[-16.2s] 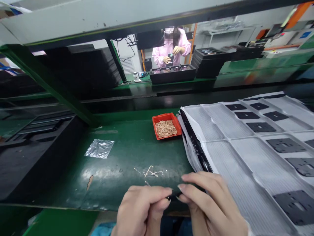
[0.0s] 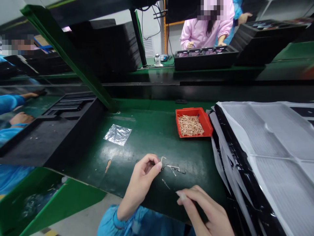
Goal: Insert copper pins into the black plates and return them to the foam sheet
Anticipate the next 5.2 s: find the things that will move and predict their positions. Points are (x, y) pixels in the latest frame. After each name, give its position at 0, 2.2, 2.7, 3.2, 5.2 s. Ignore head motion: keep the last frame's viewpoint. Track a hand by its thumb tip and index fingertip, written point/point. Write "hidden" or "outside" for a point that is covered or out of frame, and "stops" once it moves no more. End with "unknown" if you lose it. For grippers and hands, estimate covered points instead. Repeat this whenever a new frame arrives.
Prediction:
black plate with cutouts: hidden hidden outside (209, 203) (177, 173)
left hand: (160, 163)/(158, 168) (272, 129)/(261, 137) outside (194, 197)/(187, 190) unknown

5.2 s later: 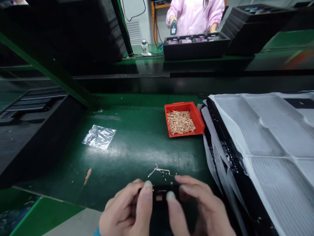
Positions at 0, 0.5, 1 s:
black plate with cutouts: (162, 195) (160, 206) (159, 222)

